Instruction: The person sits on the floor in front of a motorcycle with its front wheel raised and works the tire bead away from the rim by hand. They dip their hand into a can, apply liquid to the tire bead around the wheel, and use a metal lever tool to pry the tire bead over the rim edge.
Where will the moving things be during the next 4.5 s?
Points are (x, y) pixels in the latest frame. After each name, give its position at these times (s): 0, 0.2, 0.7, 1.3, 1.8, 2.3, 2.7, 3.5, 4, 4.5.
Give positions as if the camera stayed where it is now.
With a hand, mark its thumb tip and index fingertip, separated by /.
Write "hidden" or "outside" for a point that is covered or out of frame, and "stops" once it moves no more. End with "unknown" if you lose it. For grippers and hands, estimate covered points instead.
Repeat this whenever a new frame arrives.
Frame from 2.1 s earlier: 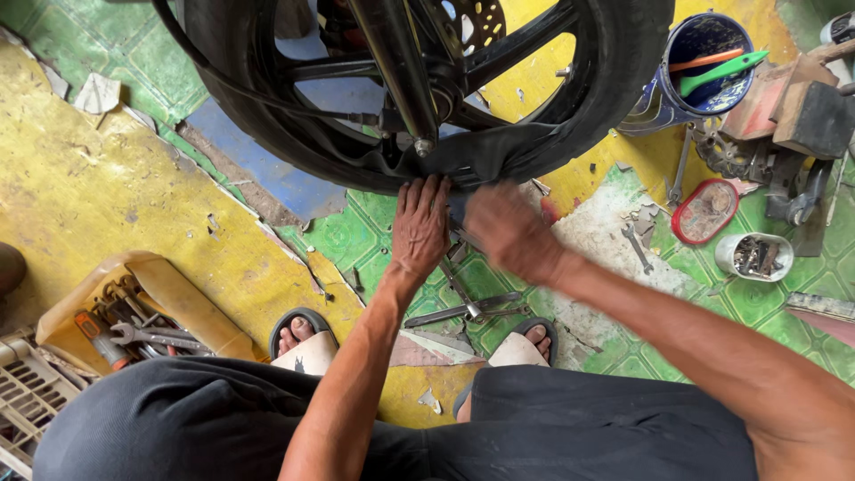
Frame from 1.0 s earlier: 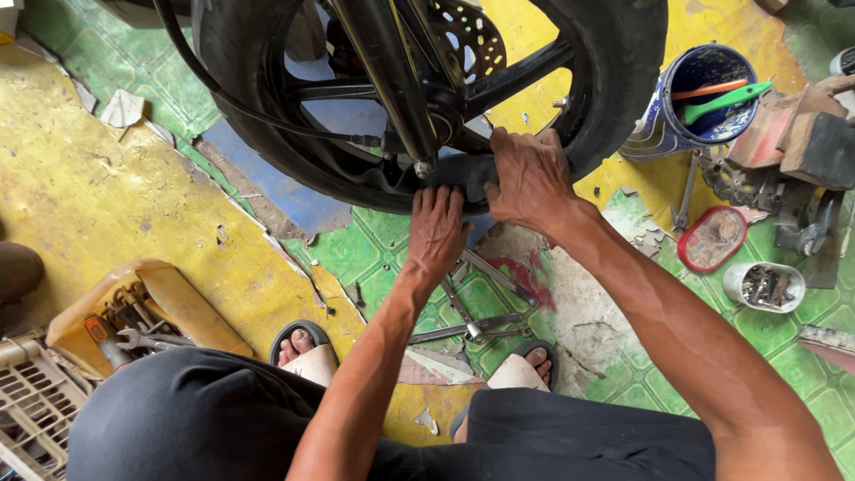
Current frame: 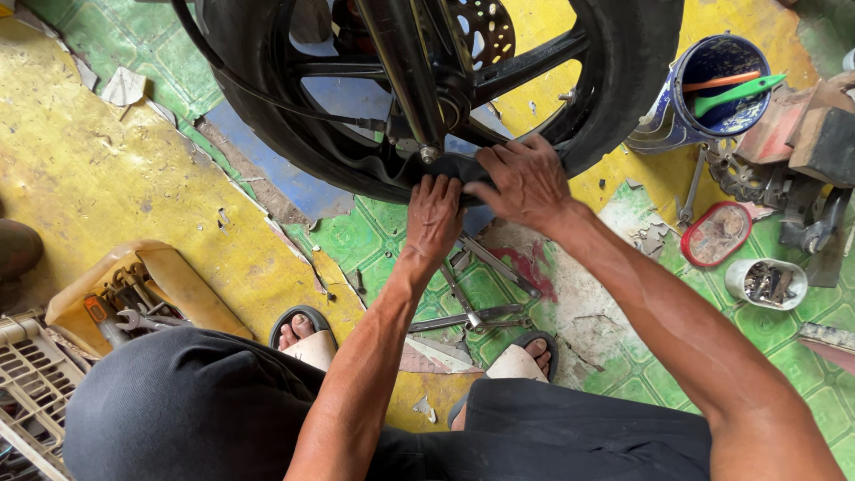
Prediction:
black rubber inner tube: (452, 167) (451, 167) (443, 169) (429, 171) (425, 172) (420, 172) (406, 168) (396, 163) (370, 151) (383, 156)
left hand: (463, 211)/(457, 186) (462, 212)/(456, 187) (460, 211)/(455, 186) (460, 211)/(453, 186) (459, 208)/(453, 185) (452, 207)/(447, 188) (446, 206)/(444, 185) (436, 203)/(435, 181) (423, 189)/(411, 178) (471, 189)/(481, 162)
right hand: (472, 184)/(485, 161) (473, 174)/(483, 161) (462, 177)/(465, 155) (477, 193)/(467, 178) (469, 194)/(454, 175) (465, 201)/(451, 174) (514, 196)/(514, 160) (562, 175)/(553, 158) (503, 205)/(500, 174) (522, 191)/(520, 185)

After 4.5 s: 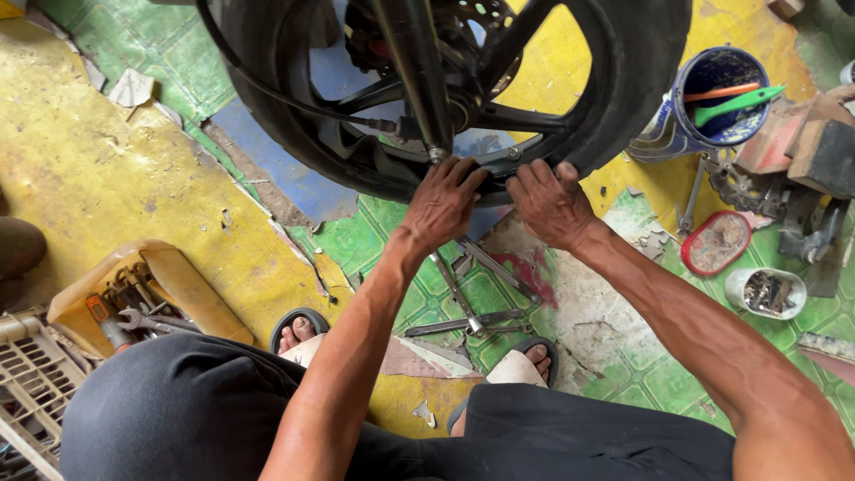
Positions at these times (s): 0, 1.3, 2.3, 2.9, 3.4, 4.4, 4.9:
black rubber inner tube: (387, 160) (361, 144) (385, 163) (390, 174) (386, 171) (389, 167) (376, 160)
left hand: (474, 194)/(485, 168) (355, 192)/(373, 166) (410, 206)/(417, 188) (419, 211)/(420, 195) (415, 209)/(416, 193) (412, 210)/(421, 182) (354, 196)/(361, 165)
right hand: (525, 198)/(523, 191) (497, 222)/(497, 203) (431, 192)/(427, 174) (428, 214)/(427, 190) (429, 211)/(429, 199) (428, 196)/(429, 171) (409, 199)/(416, 170)

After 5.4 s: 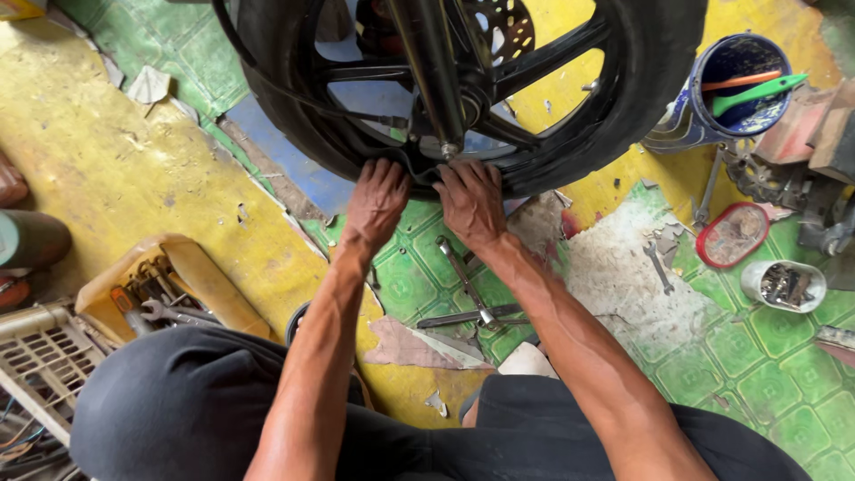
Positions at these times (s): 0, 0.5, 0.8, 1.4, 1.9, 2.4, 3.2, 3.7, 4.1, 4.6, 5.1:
black motorcycle front wheel with tire: (470, 72) (470, 77) (463, 75) (465, 63) (471, 63) (472, 62) (467, 57) (465, 60) (464, 62) (462, 54) (468, 60)
black rubber inner tube: (406, 160) (410, 166) (416, 164) (417, 161) (417, 161) (416, 161) (417, 166) (419, 172) (419, 171) hidden hidden
left hand: (395, 192)/(400, 176) (403, 200)/(412, 184) (405, 200)/(412, 186) (404, 203)/(416, 178) (412, 201)/(420, 181) (404, 199)/(411, 180) (401, 191)/(406, 174) (398, 182)/(406, 171) (391, 173)/(402, 157) (413, 200)/(424, 168) (425, 200)/(434, 186)
right hand: (439, 186)/(441, 166) (442, 198)/(446, 181) (433, 200)/(445, 193) (444, 185)/(441, 162) (442, 178)/(438, 161) (430, 181)/(427, 166) (422, 190)/(428, 179) (436, 171)/(444, 167) (434, 180)/(439, 175) (464, 219)/(449, 182) (475, 185)/(479, 166)

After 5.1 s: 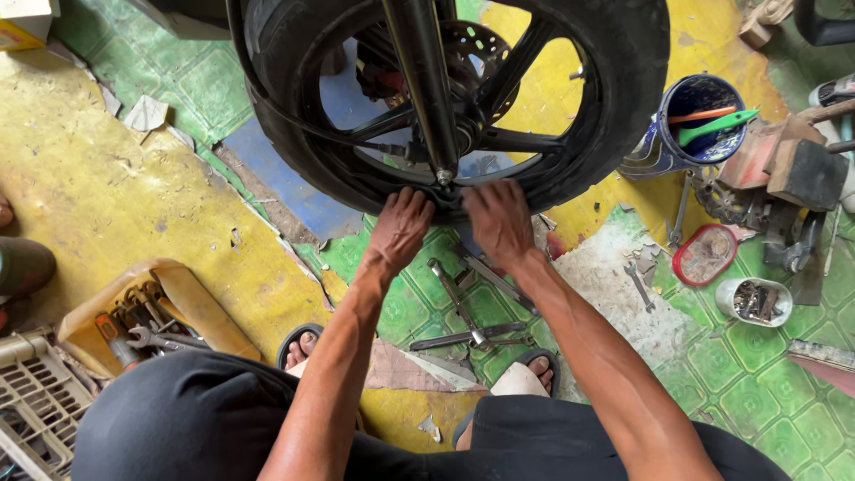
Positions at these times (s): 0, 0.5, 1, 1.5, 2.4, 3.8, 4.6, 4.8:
black motorcycle front wheel with tire: (456, 94) (458, 94) (457, 97) (459, 95) (465, 95) (434, 89) (429, 105) (429, 105)
left hand: (415, 224)/(425, 210) (422, 226)/(433, 212) (438, 232)/(442, 218) (427, 224)/(442, 188) (427, 224)/(437, 187) (444, 230)/(440, 207) (457, 272)/(449, 266) (445, 263)/(435, 257)
right hand: (464, 209)/(468, 191) (451, 199)/(458, 195) (467, 237)/(463, 214) (475, 229)/(463, 189) (473, 227)/(461, 213) (528, 238)/(542, 240) (632, 137)/(631, 139) (641, 137)/(645, 142)

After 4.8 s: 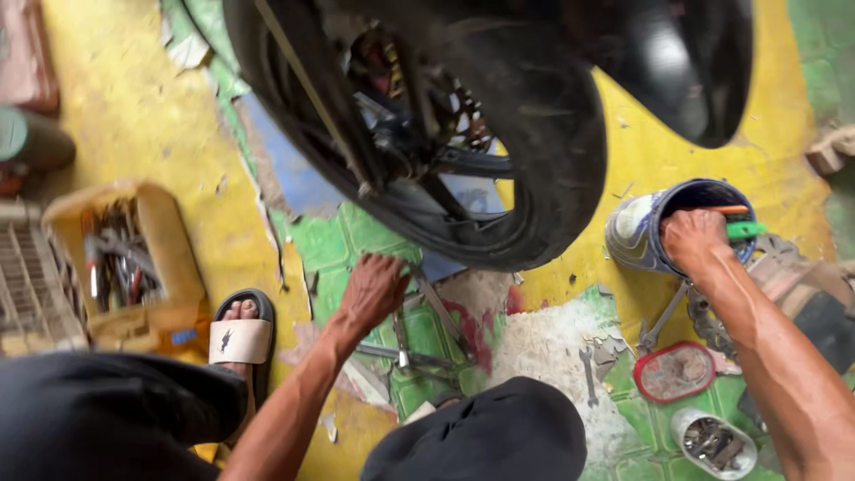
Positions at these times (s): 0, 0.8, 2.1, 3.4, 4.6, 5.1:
black motorcycle front wheel with tire: (417, 127) (417, 127) (417, 127) (472, 118) (457, 116) (461, 111)
small gray wet rag: hidden (702, 217) (702, 215) hidden (486, 232) (433, 226)
left hand: (409, 277)/(403, 267) (395, 241)/(387, 227) (420, 266)/(414, 255) (357, 153)/(349, 147) (346, 135)/(333, 130) (376, 171)/(339, 154)
right hand: (662, 225)/(667, 232) (692, 201)/(689, 215) (680, 209)/(689, 199) (388, 216)/(366, 187) (486, 273)/(473, 238) (453, 254)/(427, 221)

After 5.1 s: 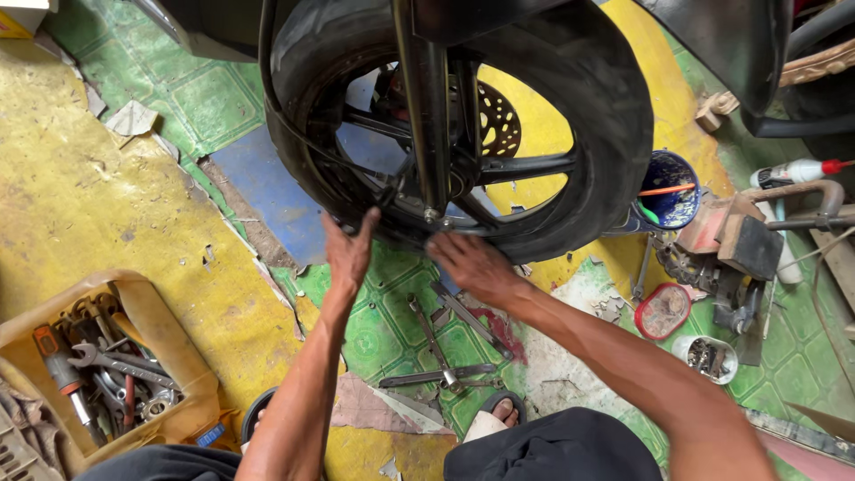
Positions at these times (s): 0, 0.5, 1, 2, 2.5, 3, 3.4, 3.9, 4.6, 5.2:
black motorcycle front wheel with tire: (461, 131) (460, 134) (464, 137) (452, 125) (442, 130) (422, 130) (428, 130) (432, 129) (443, 131) (455, 131)
small gray wet rag: (436, 243) (489, 247) (497, 243) (489, 244) (492, 245) (614, 242) (516, 226) (494, 245) (651, 198) (651, 198)
left hand: (372, 204)/(320, 197) (346, 183)/(304, 173) (374, 205)/(333, 200) (349, 188)/(304, 181) (357, 203)/(329, 201) (321, 170)/(279, 155) (321, 174)/(275, 164) (310, 154)/(263, 132) (433, 271)/(438, 236) (432, 263)/(442, 249)
right hand: (460, 264)/(431, 240) (506, 275)/(486, 246) (513, 265)/(491, 241) (503, 277)/(485, 251) (506, 273)/(485, 250) (622, 255)/(607, 242) (517, 268)/(508, 243) (513, 279)/(495, 265) (522, 290)/(515, 268) (474, 265)/(471, 233)

